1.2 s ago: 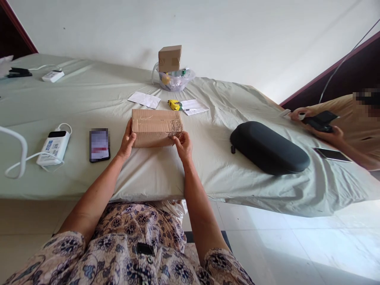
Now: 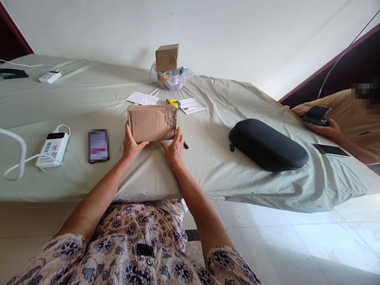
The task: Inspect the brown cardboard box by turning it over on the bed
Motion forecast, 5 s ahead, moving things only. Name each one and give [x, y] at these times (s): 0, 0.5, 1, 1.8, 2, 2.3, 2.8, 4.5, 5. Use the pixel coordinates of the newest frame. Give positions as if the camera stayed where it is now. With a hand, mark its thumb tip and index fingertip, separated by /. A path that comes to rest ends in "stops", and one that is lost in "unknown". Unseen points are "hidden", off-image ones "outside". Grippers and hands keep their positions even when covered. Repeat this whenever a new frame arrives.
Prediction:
brown cardboard box with scribbles: [153, 123] [151, 122] [152, 127] [150, 132] [150, 131] [150, 127] [148, 126] [149, 121] [154, 122]
left hand: [149, 143]/[127, 121] [143, 140]/[127, 121] [139, 134]/[130, 127] [133, 132]/[128, 123] [133, 131]/[125, 121] [147, 138]/[133, 120] [156, 143]/[151, 131] [135, 131]/[127, 125] unknown
right hand: [160, 140]/[178, 126] [171, 138]/[171, 133] [174, 135]/[174, 144] [175, 141]/[175, 131] [174, 140]/[174, 132] [166, 142]/[166, 133] [164, 142]/[160, 134] [152, 147]/[153, 138] [149, 149]/[152, 140]

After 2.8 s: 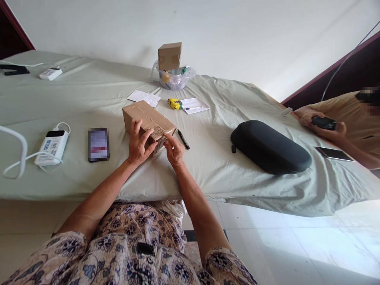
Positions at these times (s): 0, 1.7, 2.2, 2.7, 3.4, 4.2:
brown cardboard box with scribbles: [149, 125] [150, 120] [155, 121] [157, 123] [155, 127] [152, 126]
left hand: [156, 143]/[152, 131] [135, 130]/[128, 124] unknown
right hand: [165, 142]/[161, 134] [153, 147]/[154, 138] [150, 149]/[152, 140] [172, 136]/[176, 131] [180, 133]/[178, 137] [175, 135]/[173, 135]

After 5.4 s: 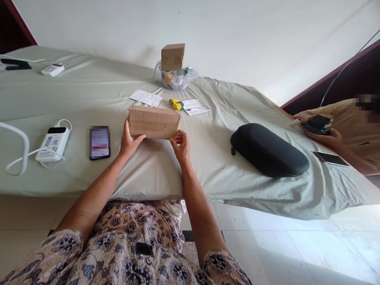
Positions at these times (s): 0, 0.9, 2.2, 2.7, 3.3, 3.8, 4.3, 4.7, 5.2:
black marker pen: [184, 141] [184, 141] [184, 141] [184, 141] [184, 141] [184, 141] [184, 141] [181, 137] [177, 137]
left hand: [145, 137]/[127, 117] [145, 137]/[123, 117] [151, 140]/[146, 126] [151, 139]/[149, 129] [147, 136]/[146, 130] [142, 132]/[142, 127] stops
right hand: [170, 138]/[175, 132] [165, 139]/[174, 126] [150, 152]/[147, 143] [153, 146]/[152, 135] [176, 135]/[173, 140] [166, 140]/[168, 140] [166, 147]/[166, 143] [184, 142]/[180, 135] [181, 143]/[177, 139]

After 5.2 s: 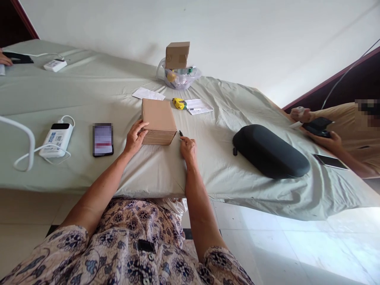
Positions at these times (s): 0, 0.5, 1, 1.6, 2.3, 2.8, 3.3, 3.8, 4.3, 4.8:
black marker pen: [182, 136] [184, 132] [151, 135] [165, 120] hidden [158, 142] [146, 144] [184, 137] [195, 133] [195, 136]
left hand: [147, 130]/[148, 124] [146, 130]/[149, 125] [148, 133]/[150, 124] [148, 133]/[146, 122] [150, 137]/[144, 123] unknown
right hand: [184, 142]/[179, 138] [187, 137]/[187, 133] [179, 139]/[183, 133] [157, 130]/[159, 129] [172, 142]/[171, 132] [156, 142]/[156, 143] [148, 144]/[148, 142] [186, 137]/[186, 134] [179, 136]/[187, 127] [175, 139]/[181, 130]

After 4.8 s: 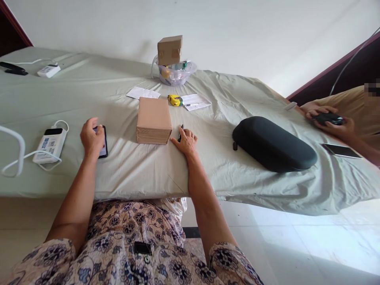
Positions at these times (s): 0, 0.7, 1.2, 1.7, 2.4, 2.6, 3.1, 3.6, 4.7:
black marker pen: [181, 133] [169, 130] stops
smartphone with lit screen: [102, 142] [99, 142] [105, 143] [109, 143] [110, 145] [111, 145] [140, 146] [141, 144] [104, 141]
small black pen cap: [235, 146] [208, 127] [190, 114] hidden hidden hidden hidden hidden hidden
left hand: [100, 128]/[98, 119] [88, 138]/[90, 142] [94, 139]/[97, 137] [98, 138]/[99, 132] [103, 140]/[104, 135] [103, 140]/[103, 135] [129, 144]/[128, 141] [130, 144]/[129, 141] [101, 134]/[98, 127]
right hand: [171, 137]/[178, 127] [231, 149]/[231, 145] [199, 127]/[200, 120] [149, 143]/[148, 143] [167, 133]/[170, 124] [175, 134]/[176, 128] [150, 175]/[138, 162] [145, 169]/[140, 161] [168, 135]/[167, 136]

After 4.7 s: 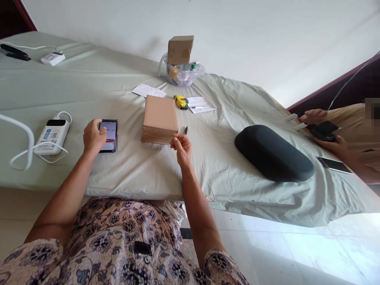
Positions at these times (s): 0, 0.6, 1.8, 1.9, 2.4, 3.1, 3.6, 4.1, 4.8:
left hand: [105, 129]/[103, 122] [155, 130]/[153, 121] [142, 124]/[142, 118] [142, 125]/[142, 118] [137, 123]/[139, 121] [137, 123]/[138, 124] [134, 121]/[135, 127] [128, 119]/[130, 117] [136, 120]/[137, 114]
right hand: [174, 137]/[173, 137] [160, 131]/[169, 122] [176, 133]/[180, 122] [174, 133]/[186, 120] [152, 141]/[176, 122] [152, 142]/[169, 122] [171, 132]/[185, 122] [179, 130]/[178, 130] [177, 131]/[177, 132]

